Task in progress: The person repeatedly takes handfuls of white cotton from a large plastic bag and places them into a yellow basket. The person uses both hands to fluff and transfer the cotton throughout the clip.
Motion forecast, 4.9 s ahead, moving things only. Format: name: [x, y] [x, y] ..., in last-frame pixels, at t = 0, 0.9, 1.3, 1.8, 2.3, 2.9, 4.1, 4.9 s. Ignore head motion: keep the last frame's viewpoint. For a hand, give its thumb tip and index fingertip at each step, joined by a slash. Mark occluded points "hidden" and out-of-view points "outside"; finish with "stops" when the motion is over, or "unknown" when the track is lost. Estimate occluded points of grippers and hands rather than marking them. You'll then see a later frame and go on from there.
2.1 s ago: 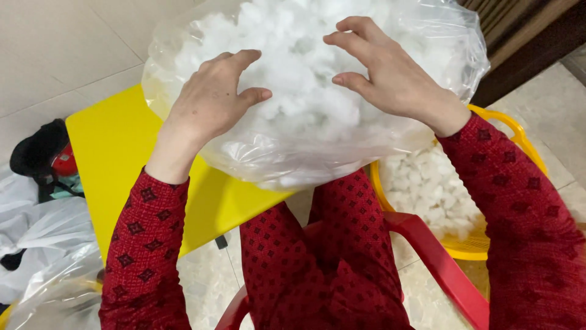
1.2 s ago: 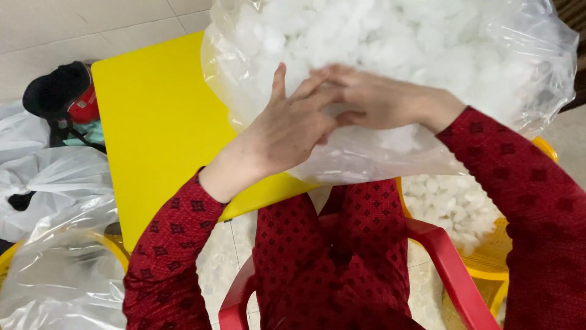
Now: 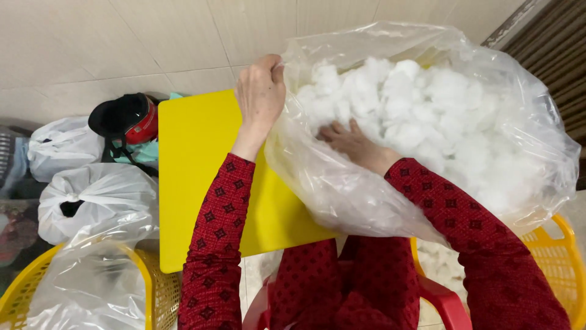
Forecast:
clear plastic bag of cotton: [421, 130] [407, 144] [381, 155] [401, 153] [369, 141] [381, 139] [393, 138] [372, 118]
left hand: [278, 69]/[277, 62] [433, 53]/[454, 8] [475, 60]/[518, 19] [378, 194]/[392, 176] [337, 173]/[340, 143] [379, 124]/[381, 71] [368, 210]/[390, 163] [381, 165]/[423, 138]
right hand: [344, 158]/[326, 139] [423, 153]/[433, 107] [413, 150]/[412, 133] [456, 112]/[460, 89] [460, 133]/[458, 122] [436, 112]/[444, 90] [406, 209]/[390, 167] [450, 152]/[450, 129]

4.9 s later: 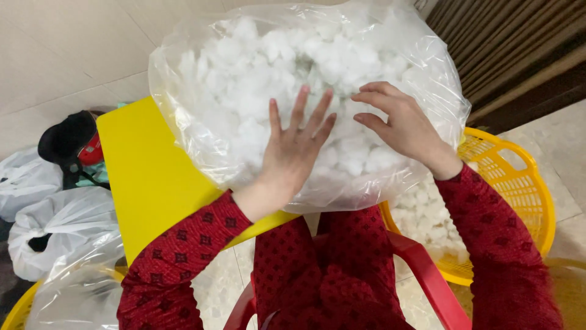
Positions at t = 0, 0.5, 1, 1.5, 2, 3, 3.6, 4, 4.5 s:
handful of white cotton: hidden hidden hidden hidden [442, 200] [505, 199] [317, 51] hidden hidden
left hand: [304, 144]/[332, 110] [439, 203]/[476, 183] [435, 224]/[454, 210] [383, 237]/[383, 237] [417, 231]/[424, 223] [518, 207]/[511, 183] [291, 67]/[310, 25] [293, 95]/[300, 71] [313, 95]/[323, 63]
right hand: [359, 119]/[355, 97] [492, 178]/[496, 172] [458, 224]/[456, 219] [407, 264]/[401, 261] [426, 205]/[431, 195] [514, 203]/[506, 193] [339, 79]/[330, 64] [317, 80]/[304, 59] [360, 86]/[355, 74]

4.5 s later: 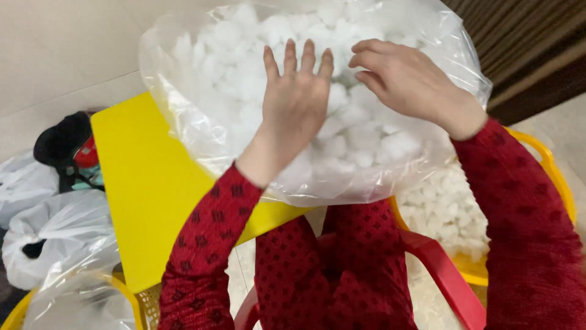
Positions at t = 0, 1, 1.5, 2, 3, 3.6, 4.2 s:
clear plastic bag of cotton: [316, 96] [316, 96] [316, 96] [316, 96] [310, 78] [312, 90] [312, 90]
handful of white cotton: hidden hidden [433, 193] [495, 200] [316, 87] hidden hidden
left hand: [311, 88]/[321, 53] [442, 211]/[449, 205] [427, 189]/[423, 178] [469, 166]/[494, 181] [310, 101]/[309, 73] [315, 83]/[322, 75] [467, 218]/[476, 210]
right hand: [361, 78]/[356, 64] [401, 198]/[401, 190] [445, 194]/[443, 191] [515, 199]/[511, 187] [329, 104]/[319, 81] [372, 96]/[363, 69] [472, 182]/[467, 180]

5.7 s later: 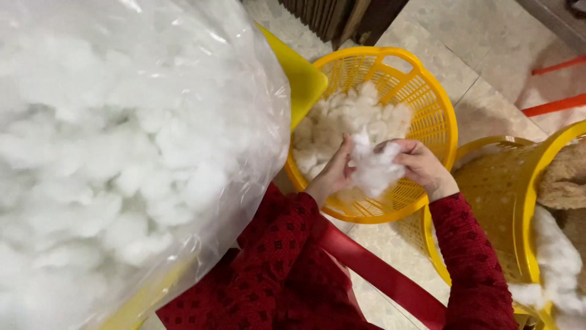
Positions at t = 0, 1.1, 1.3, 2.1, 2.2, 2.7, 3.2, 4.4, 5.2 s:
clear plastic bag of cotton: [114, 147] [114, 147] [114, 147] [114, 147] [114, 147] [81, 135] [78, 128] [76, 137] [76, 137]
large handful of white cotton: [374, 167] [420, 96] [404, 106] [111, 194] [125, 198] hidden hidden hidden hidden
left hand: [346, 134]/[366, 141] [407, 112]/[417, 93] [382, 132]/[398, 108] [97, 227]/[49, 206] [124, 237]/[82, 219] [141, 256]/[122, 236] [118, 228]/[122, 228] [344, 181]/[346, 168] [357, 175]/[342, 144]
right hand: [392, 158]/[380, 149] [390, 155]/[396, 138] [394, 149]/[394, 123] [159, 195]/[115, 158] [158, 182]/[116, 163] [182, 199]/[184, 192] [189, 181]/[200, 173] [338, 171]/[336, 155] [373, 151]/[369, 150]

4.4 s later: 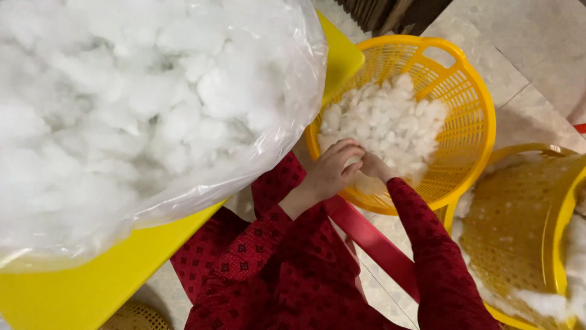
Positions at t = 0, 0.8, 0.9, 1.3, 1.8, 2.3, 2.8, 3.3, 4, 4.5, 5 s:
clear plastic bag of cotton: [142, 105] [142, 105] [142, 105] [142, 105] [138, 87] [131, 119] stops
small white cotton tuft: hidden [374, 140] [393, 123] [167, 165] hidden hidden hidden hidden hidden hidden hidden
handful of white cotton: hidden hidden hidden hidden hidden hidden hidden hidden [380, 140] [253, 165] [195, 156]
left hand: [357, 167]/[361, 154] [371, 162]/[358, 130] [375, 168]/[356, 127] [152, 214]/[106, 196] [89, 183]/[74, 163] [281, 192]/[290, 183] [364, 158]/[374, 142] [359, 151]/[363, 138] [358, 177]/[343, 148] [216, 200]/[208, 184] [175, 185]/[165, 157]
right hand: [352, 162]/[351, 146] [389, 142]/[386, 141] [411, 132]/[403, 129] [212, 154]/[209, 143] [163, 181]/[165, 184] [286, 174]/[266, 165] [365, 159]/[357, 154] [333, 156]/[331, 146] [395, 143]/[390, 131] [271, 156]/[267, 140] [223, 156]/[212, 136]

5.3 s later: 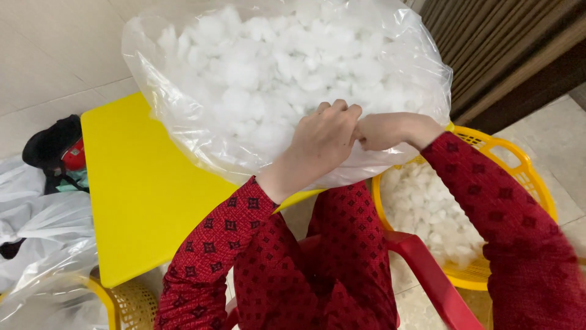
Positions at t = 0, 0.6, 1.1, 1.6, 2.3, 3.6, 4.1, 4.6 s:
clear plastic bag of cotton: [291, 82] [285, 85] [288, 79] [289, 82] [263, 102] [263, 102] [263, 102] [298, 92]
handful of white cotton: hidden hidden hidden hidden hidden [406, 200] [503, 174] [332, 128]
left hand: [351, 133]/[351, 125] [363, 147]/[365, 146] [366, 156]/[366, 156] [364, 161]/[367, 158] [442, 208]/[453, 195] [423, 204]/[423, 198] [452, 221]/[460, 206] [304, 173]/[310, 161]
right hand: [368, 144]/[351, 147] [379, 146]/[381, 149] [399, 144]/[400, 144] [398, 135]/[394, 129] [478, 128]/[462, 110] [393, 184]/[386, 179] [538, 194]/[525, 173] [323, 150]/[317, 165]

